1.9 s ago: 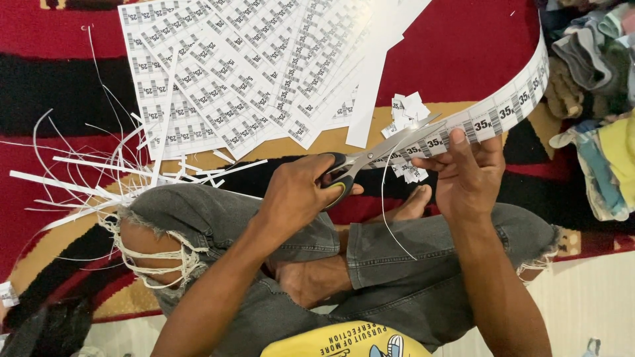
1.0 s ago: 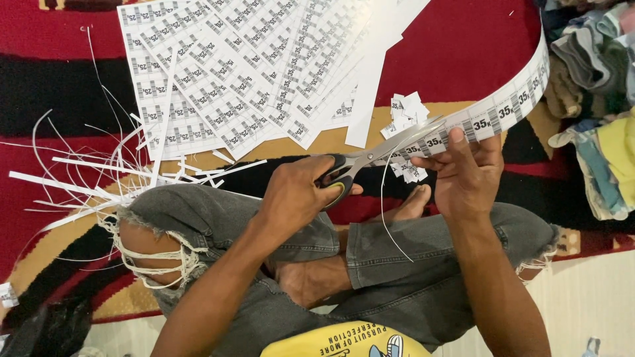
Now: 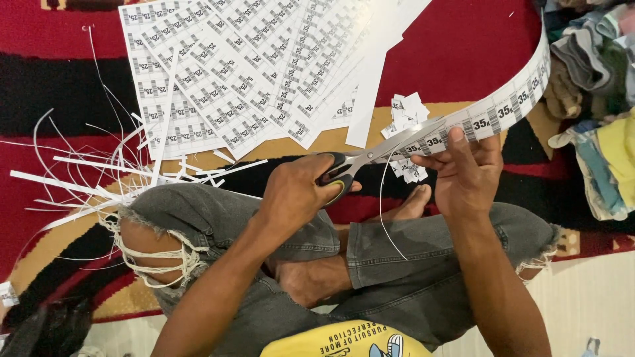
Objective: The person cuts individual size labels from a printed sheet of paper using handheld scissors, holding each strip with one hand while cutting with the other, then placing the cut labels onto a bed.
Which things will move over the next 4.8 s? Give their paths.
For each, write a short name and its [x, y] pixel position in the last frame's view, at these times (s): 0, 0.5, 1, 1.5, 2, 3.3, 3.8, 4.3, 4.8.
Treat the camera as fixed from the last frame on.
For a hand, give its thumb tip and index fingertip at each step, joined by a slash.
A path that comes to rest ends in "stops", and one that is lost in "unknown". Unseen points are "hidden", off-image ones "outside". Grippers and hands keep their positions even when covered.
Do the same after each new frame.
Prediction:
paper strip of 35K labels: [474, 123] [475, 123] [476, 123] [476, 125] [462, 129] stops
left hand: [346, 185]/[330, 184] [347, 185]/[337, 176] [343, 187]/[337, 174] [339, 190]/[333, 163] [346, 193]/[330, 158] [338, 192]/[331, 162] stops
right hand: [462, 130]/[465, 120] [462, 130]/[468, 121] [463, 132]/[468, 120] [463, 133]/[467, 125] [435, 147]/[440, 135] stops

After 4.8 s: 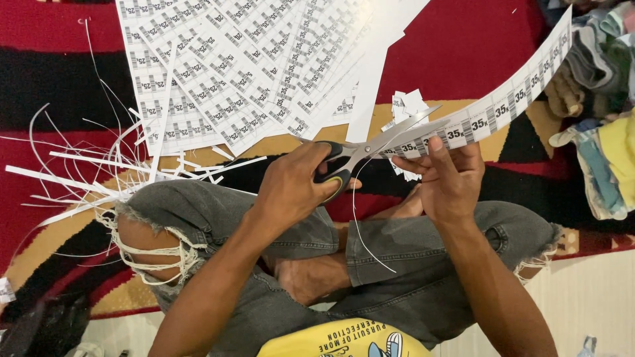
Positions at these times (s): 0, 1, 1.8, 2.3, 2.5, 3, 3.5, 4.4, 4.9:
paper strip of 35K labels: [467, 125] [468, 125] [469, 125] [466, 133] [460, 135] [451, 137] stops
left hand: [344, 184]/[333, 162] [341, 179]/[330, 166] [346, 181]/[331, 168] [330, 183]/[324, 167] [337, 188]/[330, 156] [349, 188]/[330, 155] [343, 190]/[330, 158] [339, 185]/[330, 161] [341, 183]/[331, 159]
right hand: [439, 144]/[444, 131] [439, 143]/[445, 131] [441, 141]/[447, 129] [476, 133]/[481, 121] [454, 140]/[460, 126] [442, 144]/[448, 132] stops

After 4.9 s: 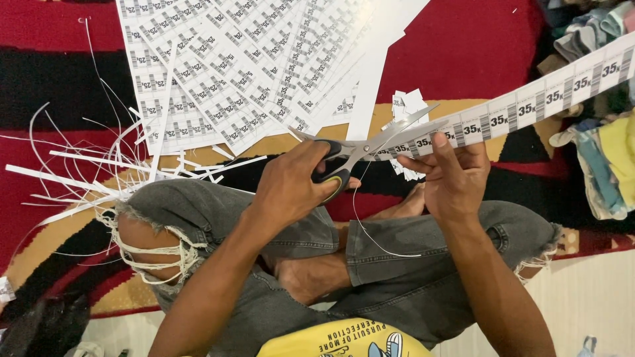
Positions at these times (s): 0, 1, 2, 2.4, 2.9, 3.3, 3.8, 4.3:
paper strip of 35K labels: [451, 134] [451, 134] [452, 134] [452, 134] [451, 133] [452, 133] [438, 140] [419, 145]
right hand: [444, 140]/[449, 131] [444, 139]/[449, 132] [443, 139]/[448, 130] [444, 140]/[448, 129] [444, 141]/[448, 132] [443, 140]/[448, 131] [446, 138]/[448, 129] [421, 149]/[430, 139]

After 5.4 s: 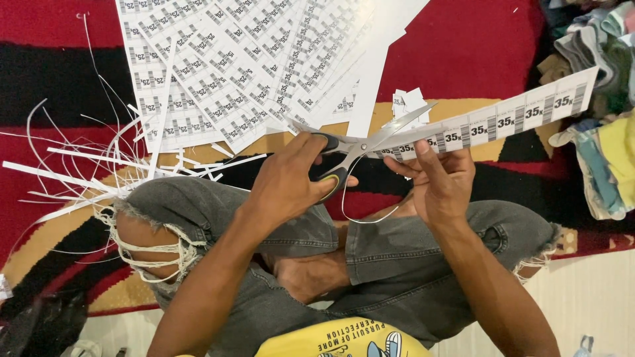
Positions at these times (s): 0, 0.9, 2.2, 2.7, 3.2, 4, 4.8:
paper strip of 35K labels: [422, 142] [423, 142] [419, 142] [403, 147] stops
right hand: [425, 143]/[432, 136] [426, 143]/[433, 134] [439, 142]/[443, 145] [426, 144]/[432, 169] [428, 147]/[430, 142] stops

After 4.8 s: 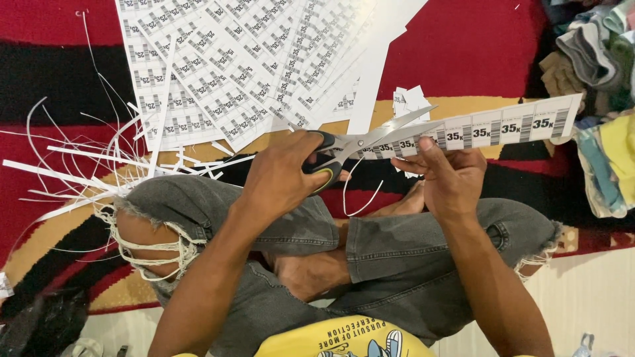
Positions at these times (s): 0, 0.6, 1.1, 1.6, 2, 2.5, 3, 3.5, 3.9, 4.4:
paper strip of 35K labels: [404, 142] [404, 142] [395, 148] [388, 149] [389, 148] [389, 148] [389, 148] [390, 149] [390, 150] [379, 152]
right hand: [428, 147]/[433, 137] [429, 147]/[432, 140] [435, 145]/[436, 135] [421, 148]/[426, 133] [422, 148]/[425, 133] [422, 147]/[426, 135] [422, 147]/[424, 137] [422, 146]/[424, 136] [422, 147]/[424, 137] [414, 150]/[411, 164]

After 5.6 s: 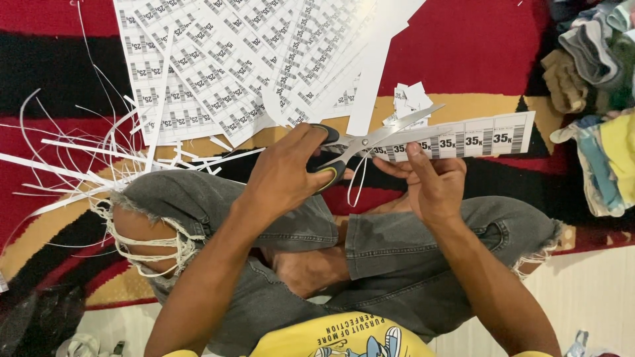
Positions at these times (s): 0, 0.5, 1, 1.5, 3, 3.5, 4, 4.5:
right hand: [416, 143]/[406, 148] [414, 146]/[407, 145] [416, 137]/[403, 148] [449, 137]/[444, 142] [426, 147]/[431, 133] stops

